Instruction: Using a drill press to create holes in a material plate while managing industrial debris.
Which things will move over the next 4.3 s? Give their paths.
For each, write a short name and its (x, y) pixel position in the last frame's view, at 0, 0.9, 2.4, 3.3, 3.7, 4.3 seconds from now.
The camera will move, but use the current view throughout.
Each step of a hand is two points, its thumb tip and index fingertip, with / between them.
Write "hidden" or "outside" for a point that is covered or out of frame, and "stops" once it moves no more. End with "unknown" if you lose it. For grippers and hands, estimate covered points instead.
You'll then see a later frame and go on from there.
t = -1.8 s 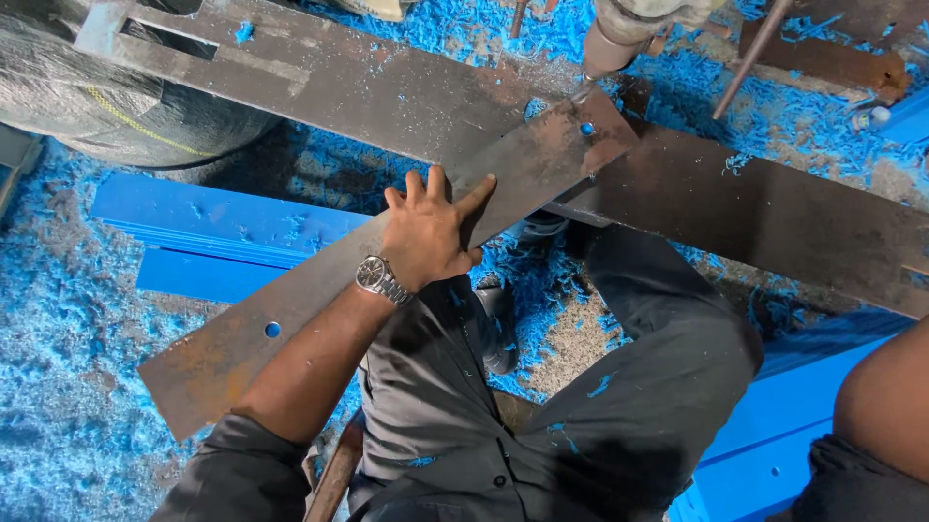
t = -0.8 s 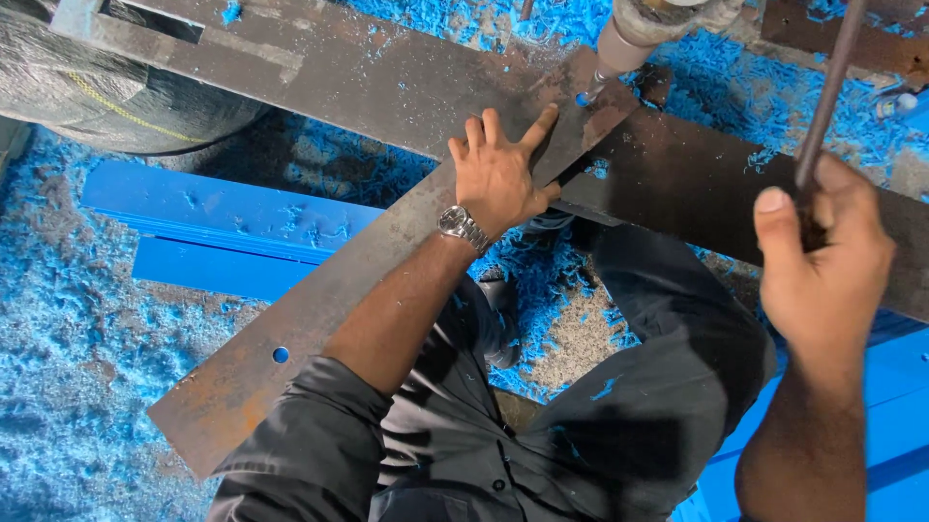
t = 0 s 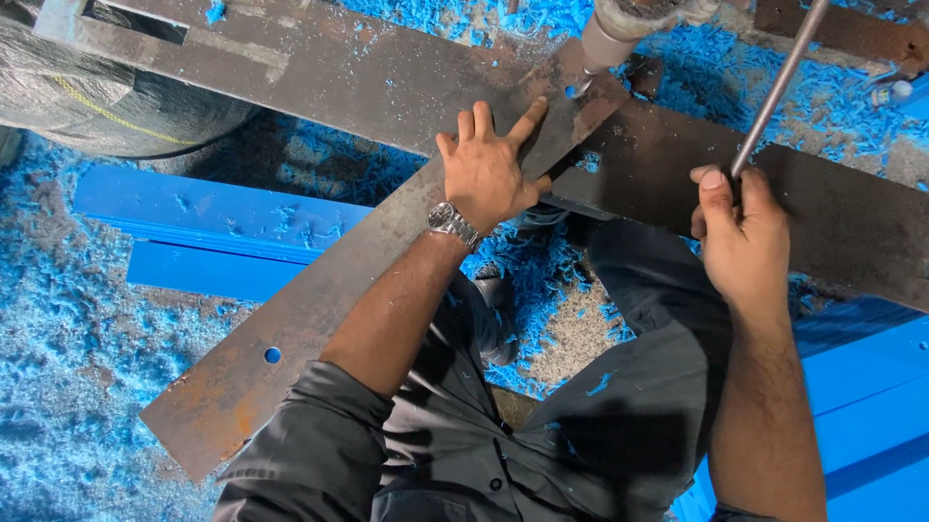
drill press feed handle: (777, 90) (767, 84) (766, 67) (770, 41) (780, 26) (786, 2)
right hand: (710, 175)/(702, 183) (694, 157)/(687, 166) (689, 124)/(714, 123) (698, 81)/(747, 74) (709, 62)/(756, 48) (721, 47)/outside

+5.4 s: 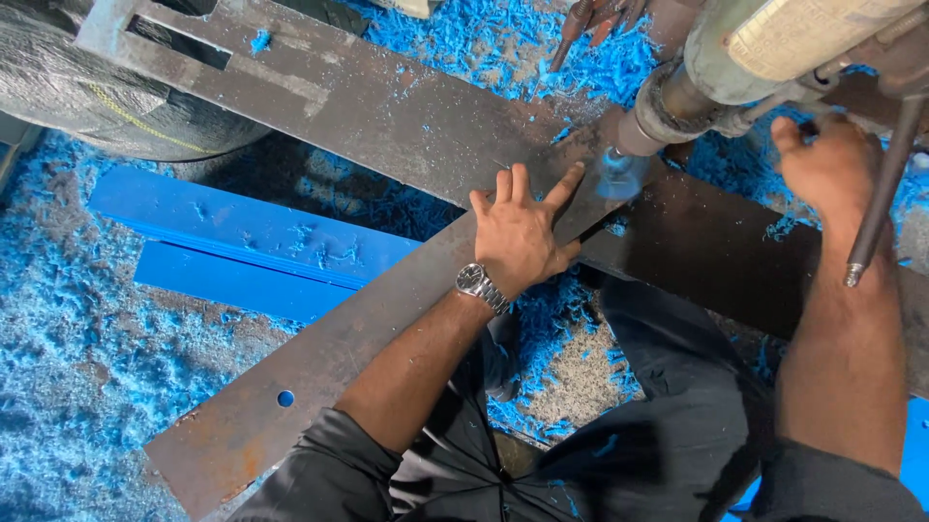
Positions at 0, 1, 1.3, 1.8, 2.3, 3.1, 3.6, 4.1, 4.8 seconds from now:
drill press feed handle: (885, 188) (909, 117) (906, 128) (888, 130) (878, 128) (866, 127) (858, 132) (850, 128) (858, 103)
right hand: (782, 122)/(822, 110) (875, 143)/(860, 166) (863, 147)/(837, 175) (857, 136)/(831, 171) (843, 127)/(818, 154) (836, 126)/(812, 146) (831, 121)/(810, 143) (831, 112)/(808, 131) (842, 86)/(837, 75)

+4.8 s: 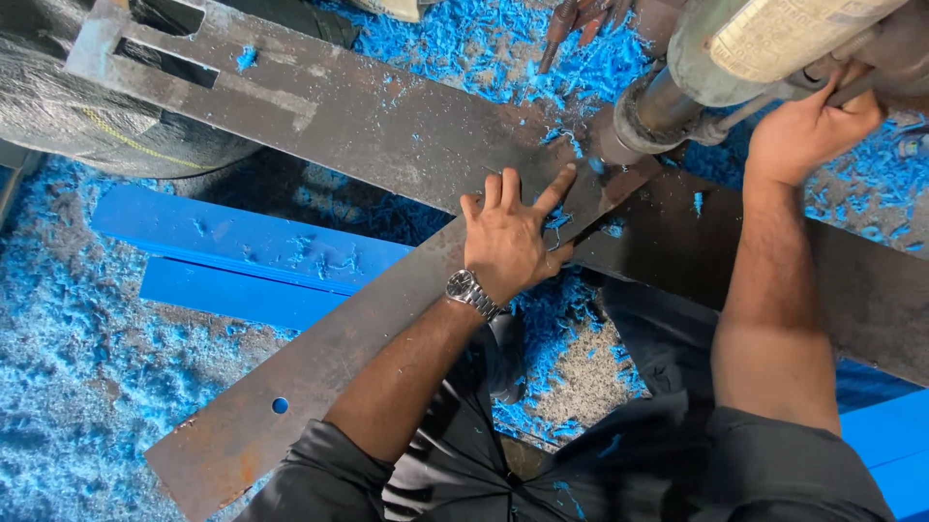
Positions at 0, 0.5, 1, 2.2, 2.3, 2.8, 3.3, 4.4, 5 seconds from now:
rusty metal template stacked with blue plastic strips: (402, 312) (404, 323) (397, 332) (441, 395) (460, 404) (463, 426) (445, 406) (476, 419) outside
drill press feed handle: (853, 87) (806, 169) stops
left hand: (569, 251)/(571, 165) (572, 256)/(574, 168) (574, 267)/(576, 181) (593, 455)/(656, 399) (599, 483)/(675, 436) outside (692, 440)/(697, 412) (267, 389)/(285, 363) outside

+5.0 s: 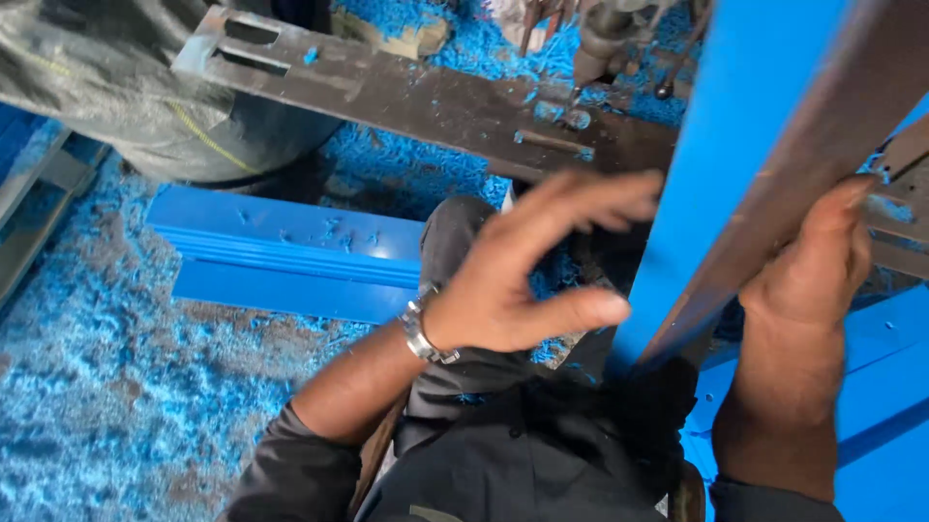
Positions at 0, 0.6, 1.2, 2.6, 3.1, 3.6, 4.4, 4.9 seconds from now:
rusty metal template stacked with blue plastic strips: (762, 181) (729, 247) (510, 263) (472, 233) (473, 230) (485, 216) stops
drill press feed handle: (688, 46) (688, 46) (688, 46) (678, 53) (676, 41) (673, 25) (674, 7) (684, 20)
left hand: (617, 315)/(617, 190) (533, 303)/(528, 243) (405, 280)/(410, 246) (521, 253)/(519, 193) (523, 248)/(522, 188) (534, 216)/(521, 157) (554, 193)/(535, 121) (553, 195)/(537, 121)
right hand: (829, 203)/(784, 174) outside/(894, 202) (613, 254)/(593, 238) (663, 111)/(672, 88) unknown

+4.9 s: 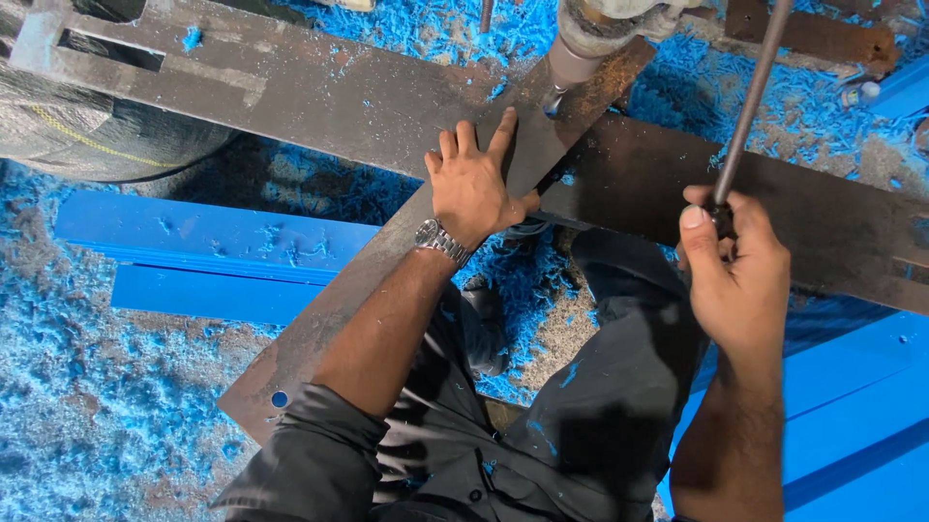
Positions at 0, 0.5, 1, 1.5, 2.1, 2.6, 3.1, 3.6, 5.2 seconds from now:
drill press feed handle: (750, 104) (742, 98) (735, 93) (725, 87) (718, 82) (725, 64) (723, 47) (733, 43) (809, 82)
right hand: (687, 211)/(694, 194) (668, 197)/(675, 197) (665, 175)/(664, 185) (659, 151)/(667, 169) (661, 141)/(679, 141) (663, 123)/(696, 118) (666, 105)/(705, 101) (672, 79)/(717, 74) (836, 62)/(808, 100)

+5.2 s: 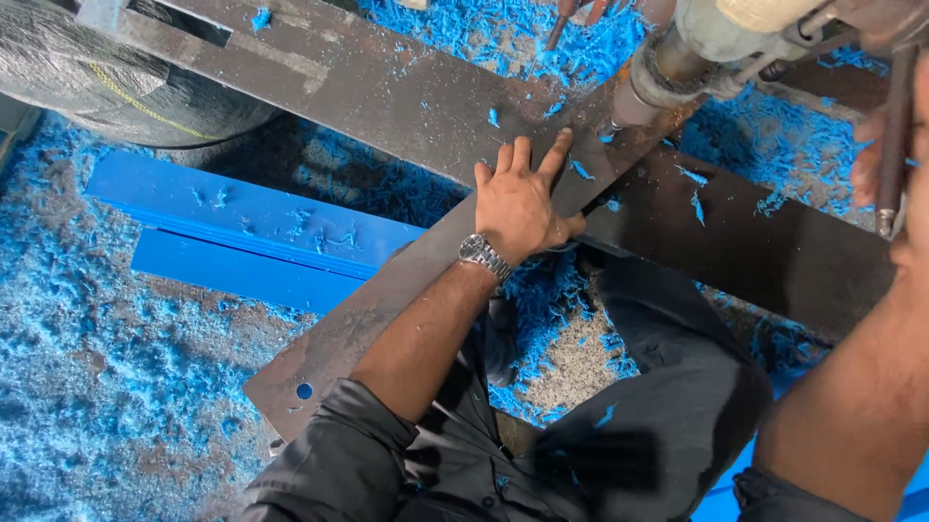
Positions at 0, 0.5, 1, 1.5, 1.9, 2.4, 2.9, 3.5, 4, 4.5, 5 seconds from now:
drill press feed handle: (894, 138) (904, 69) (899, 74) (884, 78) (879, 78) (872, 72) (869, 68) (856, 76) (850, 77) (852, 78) (850, 86)
left hand: (579, 230)/(567, 126) (582, 225)/(569, 121) (581, 224)/(568, 120) (581, 226)/(567, 123) (581, 225)/(567, 124) (585, 215)/(550, 114) (590, 209)/(531, 124) (588, 213)/(531, 130) (584, 211)/(529, 135) (585, 210)/(527, 125) (585, 215)/(525, 123)
right hand: (915, 120)/(875, 152) (861, 99)/(884, 125) (877, 114)/(876, 124) (866, 112)/(853, 103) (859, 114)/(847, 103) (842, 111)/(830, 105) (820, 107)/(824, 139) (813, 112)/(808, 146) (808, 107)/(799, 143) (807, 104)/(795, 136) (809, 102)/(795, 120)

